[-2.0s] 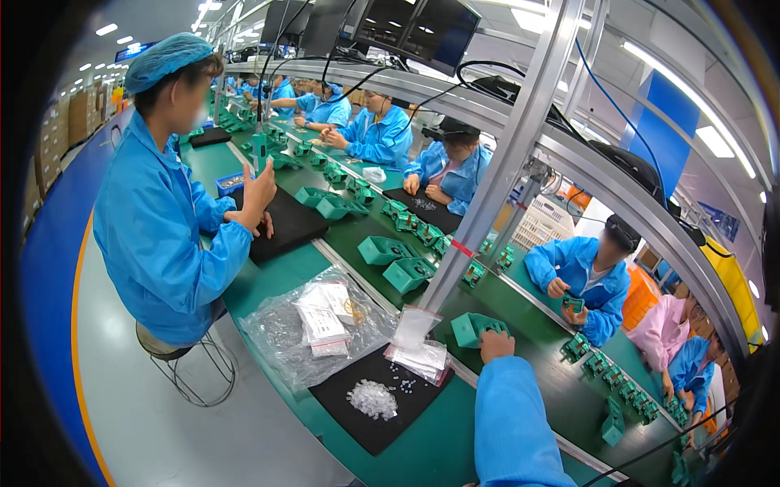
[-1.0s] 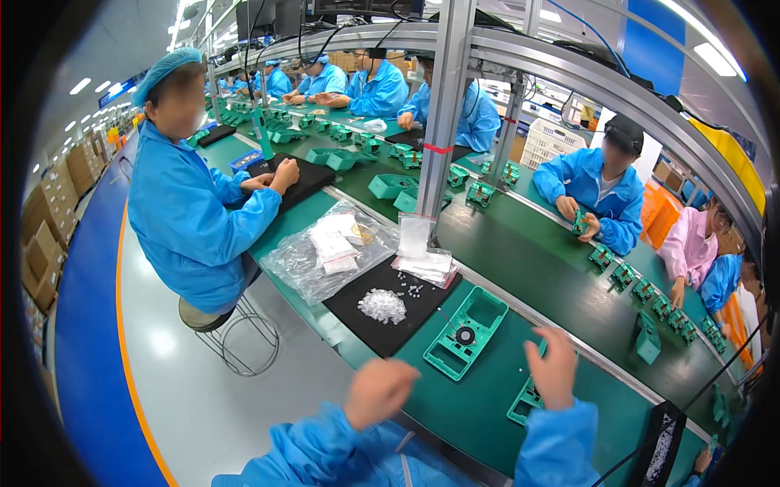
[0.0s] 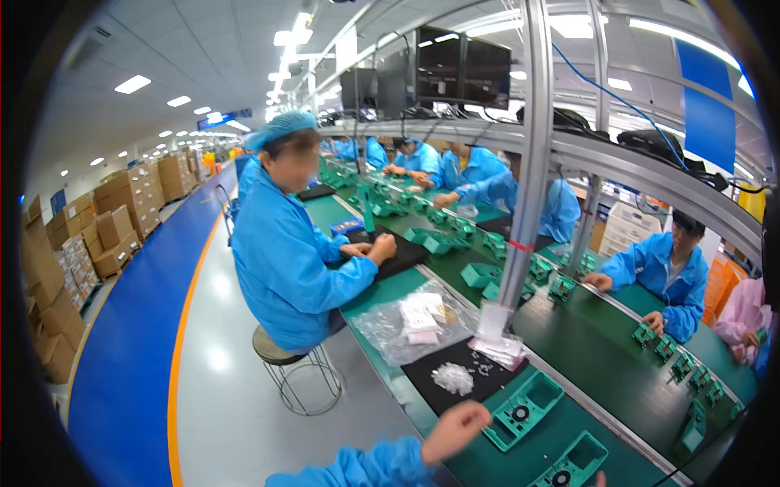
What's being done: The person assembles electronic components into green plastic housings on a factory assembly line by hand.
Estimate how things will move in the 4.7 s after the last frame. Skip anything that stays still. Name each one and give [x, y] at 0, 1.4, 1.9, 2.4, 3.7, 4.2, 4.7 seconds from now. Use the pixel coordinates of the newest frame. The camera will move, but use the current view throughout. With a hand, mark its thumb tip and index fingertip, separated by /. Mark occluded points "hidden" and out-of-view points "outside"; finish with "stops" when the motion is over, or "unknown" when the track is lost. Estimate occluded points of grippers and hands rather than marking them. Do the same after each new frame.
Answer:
left hand: [488, 427]/[488, 427] outside stops
right hand: outside/[590, 476] [579, 472]/[585, 472] [579, 474]/[586, 471] [579, 475]/[584, 472] [581, 466]/[582, 466] [580, 458]/[581, 452] [577, 464]/[577, 459]

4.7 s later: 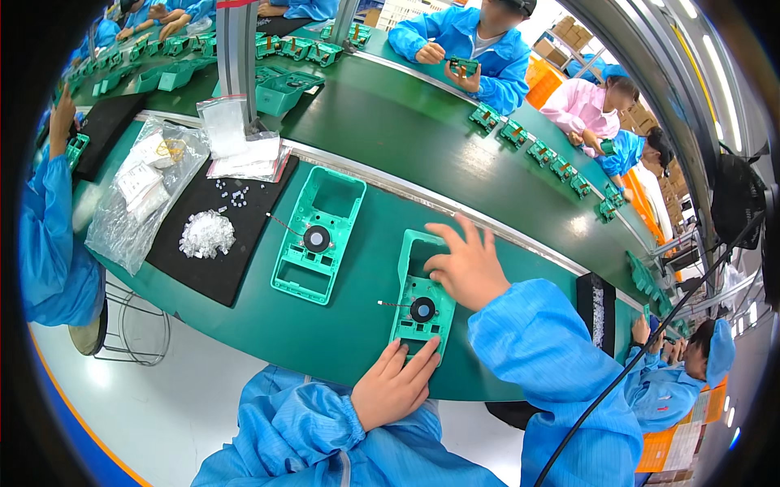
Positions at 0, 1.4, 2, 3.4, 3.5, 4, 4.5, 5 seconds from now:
green plastic housing with speaker: hidden [556, 207] [573, 207] [573, 207] [573, 207] hidden hidden hidden
green plastic housing with speaker: [318, 235] [318, 235] [347, 265] [435, 303] [435, 303] [435, 303] [422, 302] [422, 302]
right hand: [437, 282]/[433, 276] [556, 233]/[557, 234] [366, 224]/[367, 200] [415, 377]/[423, 369] [433, 398]/[441, 395] [433, 396]/[439, 390] [434, 289]/[441, 289] [434, 287]/[439, 283]

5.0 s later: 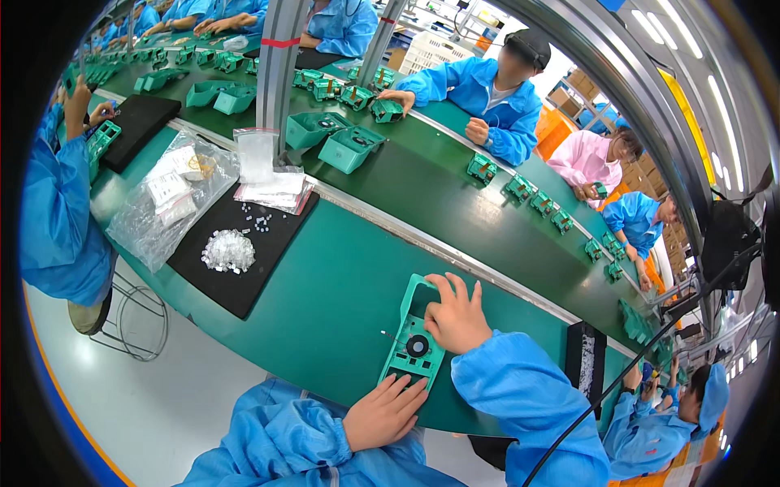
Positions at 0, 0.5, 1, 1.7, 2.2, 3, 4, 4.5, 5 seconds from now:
green plastic housing with speaker: [417, 337] [424, 341] [529, 248] [553, 261] stops
green plastic housing with speaker: hidden hidden hidden [374, 145] [442, 309] [456, 333] stops
green plastic housing with speaker: hidden hidden hidden [331, 147] [400, 286] [378, 296] stops
left hand: [414, 417]/[425, 393] [406, 419]/[420, 397] [303, 351]/[307, 336] [316, 351]/[311, 332] [289, 333]/[290, 321] [219, 249]/[219, 249] [429, 380]/[436, 371] [435, 410]/[439, 414] [429, 405]/[429, 402]
right hand: [430, 326]/[435, 323] [430, 303]/[413, 301] [539, 267]/[541, 264] [342, 152]/[362, 139] [449, 270]/[437, 259] [449, 290]/[445, 282] [430, 384]/[430, 373] [435, 420]/[440, 411] [426, 409]/[432, 400]

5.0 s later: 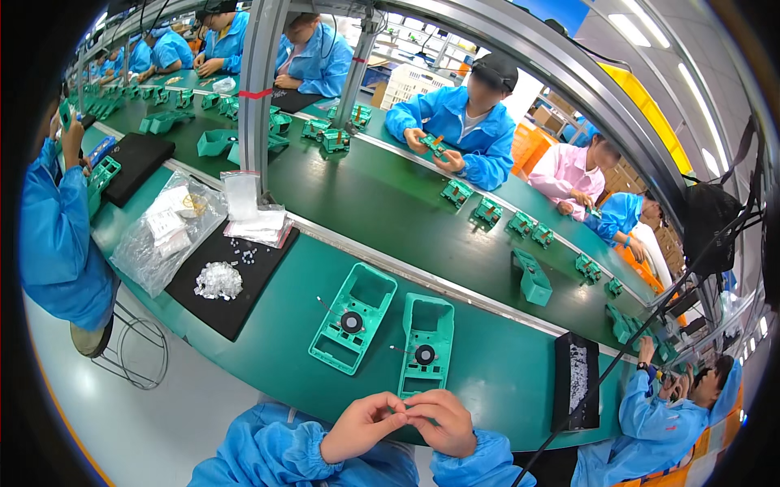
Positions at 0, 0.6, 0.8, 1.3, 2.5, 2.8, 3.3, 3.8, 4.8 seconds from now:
green plastic housing with speaker: [425, 347] [425, 347] [425, 347] [425, 347] [424, 348] [425, 347] [427, 349] [426, 349] [466, 284]
left hand: [406, 417]/[407, 415] [405, 424]/[404, 419] [402, 428]/[403, 422] [422, 425]/[428, 397] [421, 425]/[428, 397] [423, 425]/[429, 398] [425, 428]/[431, 403] [424, 430]/[430, 404] [411, 424]/[420, 396]
right hand: [403, 422]/[407, 413] [410, 418]/[415, 412] [411, 423]/[418, 415] [445, 338]/[450, 336] [436, 337]/[432, 331] [438, 338]/[434, 338] [440, 339]/[440, 339] [438, 341]/[437, 342] [489, 289]/[487, 283]

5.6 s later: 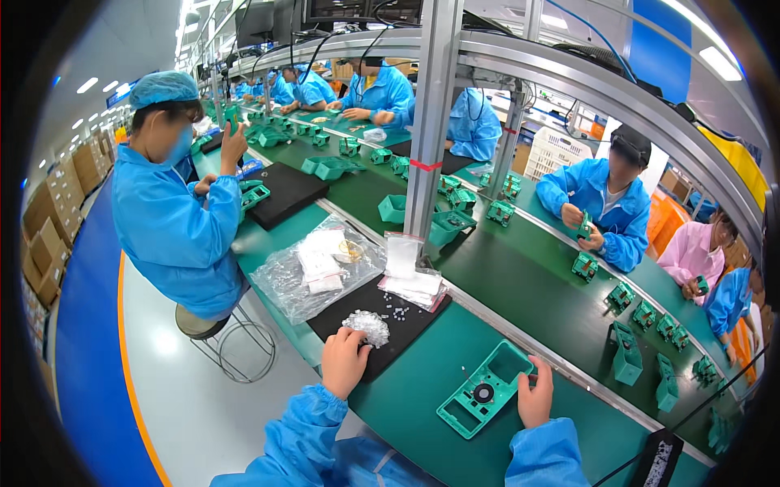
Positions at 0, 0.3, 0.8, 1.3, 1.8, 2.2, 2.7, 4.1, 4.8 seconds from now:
green plastic housing with speaker: [486, 388] [508, 417] [518, 413] [518, 413] [518, 413] [518, 413] [509, 417] [509, 422] [597, 344]
left hand: [368, 349]/[365, 339] [368, 343]/[366, 341] [474, 452]/[484, 444] [499, 465]/[503, 466] [494, 473]/[497, 467] [491, 469]/[496, 467] outside/[505, 475] outside/[499, 476] outside/[494, 484]
right hand: [524, 376]/[530, 361] [536, 387]/[533, 373] [488, 450]/[493, 446] [499, 464]/[508, 464] [498, 469]/[506, 466] [501, 469]/[507, 465] [523, 417]/[527, 415] [512, 388]/[501, 386] [617, 352]/[616, 356]

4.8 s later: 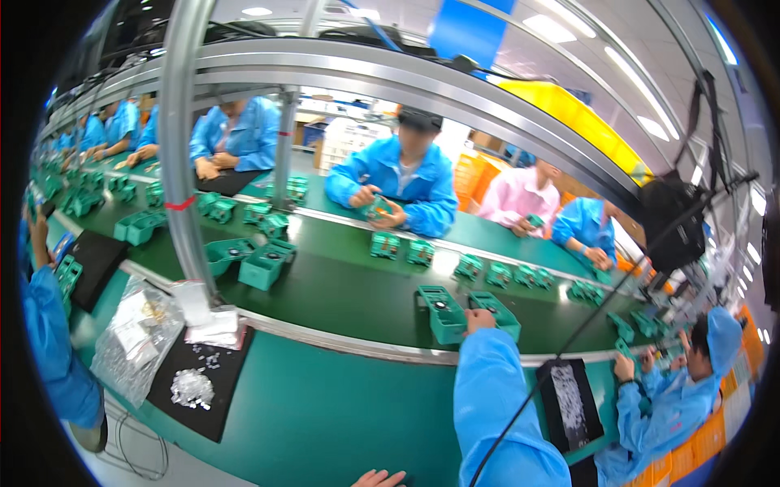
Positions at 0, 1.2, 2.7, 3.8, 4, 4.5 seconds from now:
green plastic housing with speaker: [441, 313] [468, 314] stops
green plastic housing with speaker: [267, 263] [264, 276] [375, 416] [371, 399] stops
green plastic housing with speaker: [227, 254] [247, 250] [324, 399] stops
left hand: outside outside [218, 416]/[211, 403] [330, 464]/[336, 459] [341, 478]/[354, 475] [335, 474]/[357, 468]
right hand: [466, 313]/[468, 316] [229, 265]/[239, 268] [371, 383]/[360, 382] [346, 476]/[338, 470] [350, 486]/[341, 479] outside

